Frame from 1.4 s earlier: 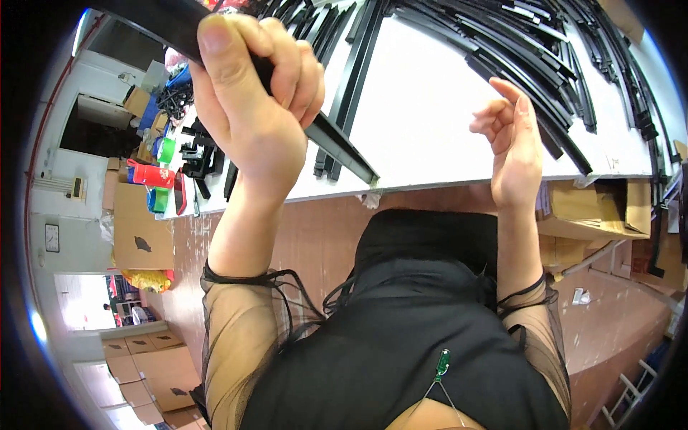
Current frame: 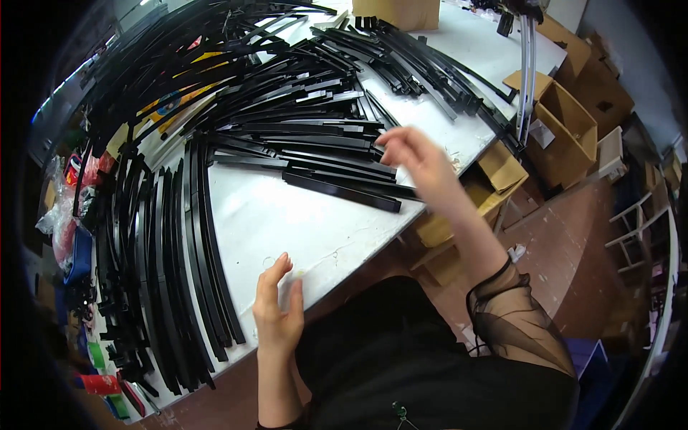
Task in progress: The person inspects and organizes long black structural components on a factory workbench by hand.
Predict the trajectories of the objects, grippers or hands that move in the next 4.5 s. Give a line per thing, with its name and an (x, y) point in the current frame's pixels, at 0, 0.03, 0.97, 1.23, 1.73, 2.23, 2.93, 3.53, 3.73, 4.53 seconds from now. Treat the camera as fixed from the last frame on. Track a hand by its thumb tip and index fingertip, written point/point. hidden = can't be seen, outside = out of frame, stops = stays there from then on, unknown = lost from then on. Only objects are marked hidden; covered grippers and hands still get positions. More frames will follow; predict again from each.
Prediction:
long curved black plastic strip: hidden hidden (426, 85) (349, 135) (295, 207) (157, 246) (146, 308) (161, 323) (161, 322) (182, 305)
short black plastic strip: (342, 191) (342, 191) (342, 191) (342, 191) (342, 191) (359, 188) (331, 268) (290, 285) stops
left hand: (294, 285)/(283, 259) (297, 283)/(285, 257) (300, 282)/(294, 261) (297, 277)/(289, 255) (263, 291)/(256, 273) (213, 285)/(219, 273) (140, 303)/(158, 295) (148, 319)/(162, 311) (148, 321)/(162, 311) (158, 298)/(166, 302)
right hand: (390, 147)/(380, 145) (403, 132)/(397, 129) (441, 114)/(425, 113) (416, 205)/(398, 205) (390, 206)/(392, 173) (360, 194)/(347, 181) (327, 292)/(312, 282) (294, 285)/(297, 269) (294, 281)/(297, 266) (286, 289)/(287, 275)

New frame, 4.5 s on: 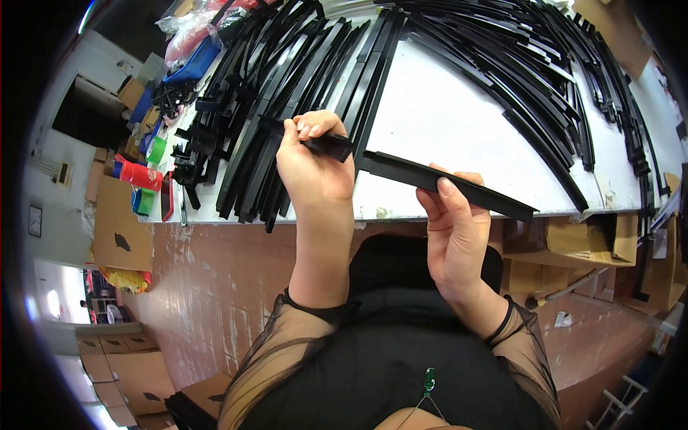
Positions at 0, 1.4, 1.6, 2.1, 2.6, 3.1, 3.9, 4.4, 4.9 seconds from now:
long curved black plastic strip: (310, 138) (163, 181) hidden hidden hidden hidden hidden hidden hidden
short black plastic strip: (451, 185) (472, 174) (466, 172) (448, 186) (497, 221) (613, 99) (554, 304) (529, 258) (446, 228)
long curved black plastic strip: hidden hidden hidden hidden hidden hidden (591, 229) (513, 86) (393, 107)
left hand: (285, 117)/(295, 124) (162, 192)/(160, 191) (165, 178)/(163, 178) (373, 183)/(372, 163) (461, 223)/(467, 183) (441, 186)/(437, 147) (554, 221)/(559, 239) (517, 98)/(533, 109) (392, 90)/(406, 100)
right hand: (446, 186)/(454, 175) (471, 172)/(468, 160) (466, 171)/(464, 159) (427, 187)/(434, 173) (511, 226)/(518, 205) (604, 122)/(614, 120) (563, 269)/(573, 272) (523, 269)/(519, 260) (451, 245)/(439, 255)

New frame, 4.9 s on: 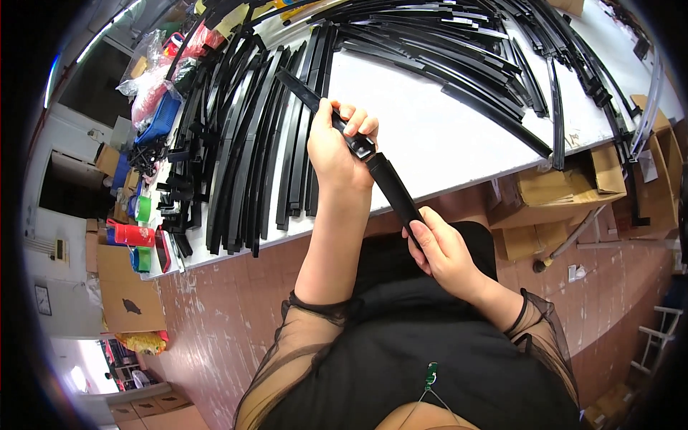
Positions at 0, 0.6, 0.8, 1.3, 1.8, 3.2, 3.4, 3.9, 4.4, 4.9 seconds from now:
short black plastic strip: (404, 210) (407, 211) (428, 210) (406, 221) (437, 207) (575, 108) (484, 159) (373, 226) (362, 225) (351, 228)
long curved black plastic strip: (328, 115) (315, 104) (300, 116) (271, 107) (166, 125) hidden hidden hidden hidden hidden
long curved black plastic strip: (558, 113) (558, 113) (558, 113) (558, 113) (558, 113) (557, 110) (418, 118) (280, 140) (272, 141) (229, 147)
left hand: (324, 100)/(336, 105) (314, 92)/(331, 97) (297, 97)/(282, 103) (262, 88)/(250, 82) (165, 132)/(181, 116) (341, 208)/(354, 191) (411, 169)/(422, 144) (253, 118)/(258, 122) (251, 118)/(252, 124) (228, 127)/(219, 134)
right hand: (414, 224)/(408, 237) (421, 225)/(413, 240) (430, 223)/(419, 235) (415, 235)/(407, 249) (441, 219)/(430, 230) (553, 134)/(562, 130) (462, 201)/(472, 178) (381, 235)/(374, 254) (370, 235)/(364, 253) (363, 242)/(360, 261)

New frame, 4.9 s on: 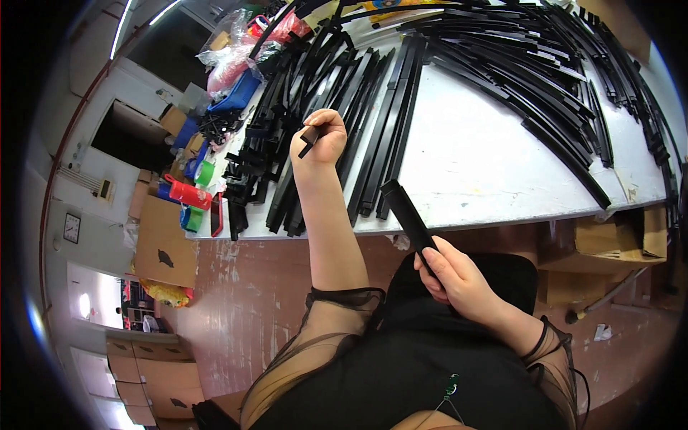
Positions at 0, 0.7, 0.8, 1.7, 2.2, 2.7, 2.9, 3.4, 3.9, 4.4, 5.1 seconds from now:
short black plastic strip: (419, 236) (444, 234) (441, 230) (658, 202) (657, 198) (652, 185) (645, 140) (614, 71) (626, 126) (637, 233) (670, 257)
long curved black plastic strip: (314, 133) (271, 157) (259, 164) (226, 202) hidden hidden hidden hidden hidden hidden hidden
long curved black plastic strip: hidden hidden hidden hidden hidden hidden hidden hidden hidden (626, 156) (661, 181)
left hand: (316, 115)/(306, 119) (262, 139)/(274, 128) (250, 150)/(261, 138) (221, 185)/(225, 185) (210, 199)/(214, 198) (251, 185)/(250, 167) (355, 206)/(363, 192) (398, 242)/(408, 234) (417, 241)/(426, 234) (457, 241)/(469, 233) (479, 256)/(499, 245)
right hand: (428, 252)/(420, 269) (446, 239)/(436, 255) (444, 238)/(435, 253) (664, 195)/(652, 184) (659, 186)/(648, 174) (649, 172)/(642, 167) (634, 150)/(635, 150) (600, 91)/(615, 87) (622, 152)/(632, 142) (632, 211)/(634, 208) (668, 233)/(669, 223)

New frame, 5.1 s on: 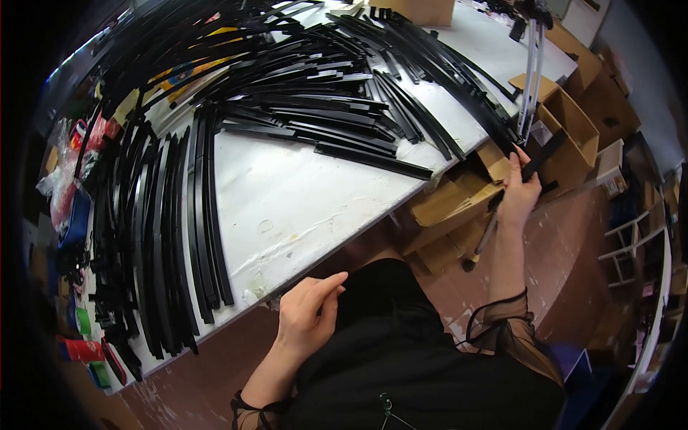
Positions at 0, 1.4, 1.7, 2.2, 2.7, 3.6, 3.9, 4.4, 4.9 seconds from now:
short black plastic strip: (530, 170) (264, 310) (254, 310) (382, 216) (418, 167) (456, 114) (472, 137) (395, 202) (301, 300)
long curved black plastic strip: (486, 120) (177, 250) (153, 261) (81, 310) hidden hidden hidden hidden hidden
long curved black plastic strip: (432, 120) (432, 120) (432, 120) (432, 120) (432, 120) (432, 120) (440, 121) (314, 236) (184, 236)
left hand: (331, 289)/(340, 272) (154, 230)/(156, 241) (136, 240)/(133, 250) (79, 314)/(80, 309) (112, 328)/(113, 328) (130, 312)/(120, 285) (216, 288)/(217, 262) (278, 268)/(270, 247) (167, 217)/(180, 219)
right hand: (515, 155)/(513, 147) (268, 312)/(268, 327) (264, 318)/(265, 331) (383, 216)/(368, 214) (486, 117)/(480, 116) (452, 133)/(462, 137) (447, 135)/(449, 139) (401, 204)/(386, 187) (305, 303)/(300, 314)

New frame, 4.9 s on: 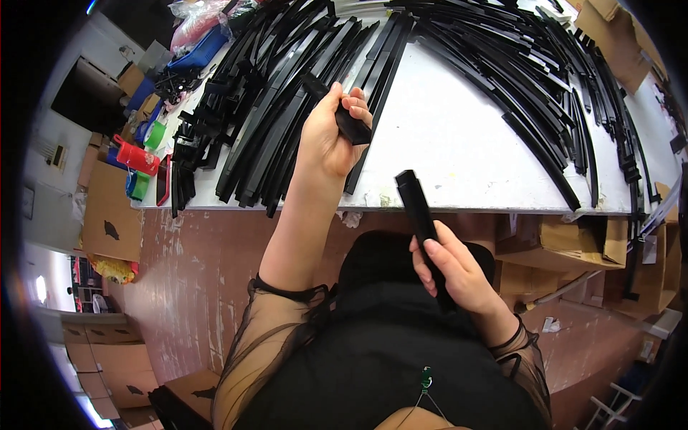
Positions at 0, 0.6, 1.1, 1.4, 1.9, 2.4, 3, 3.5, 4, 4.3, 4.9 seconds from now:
short black plastic strip: (426, 236) (403, 225) (606, 215) (606, 191) (611, 159) (539, 235) (515, 230) (476, 221) (480, 213) (469, 212) (484, 214)
long curved black plastic strip: (337, 110) (322, 110) (158, 143) hidden hidden hidden hidden hidden hidden hidden hidden
long curved black plastic strip: (590, 150) (590, 150) (590, 150) (590, 150) (594, 129) (465, 142) (339, 129) (298, 111) (339, 184) (329, 184) (279, 109)
left hand: (332, 82)/(348, 91) (309, 77)/(323, 81) (160, 160)/(161, 163) (162, 175)/(159, 177) (199, 132)/(200, 118) (406, 176)/(411, 170) (314, 113)/(333, 110) (304, 104)/(326, 93) (334, 195)/(343, 179) (329, 197)/(337, 180) (273, 90)/(280, 85)
right hand: (430, 242)/(415, 248) (408, 232)/(391, 239) (614, 204)/(608, 189) (604, 174)/(600, 173) (601, 171)/(605, 182) (540, 206)/(543, 194) (484, 222)/(493, 220) (474, 230)/(471, 228) (483, 224)/(479, 211) (472, 226)/(468, 215) (467, 222)/(463, 208)

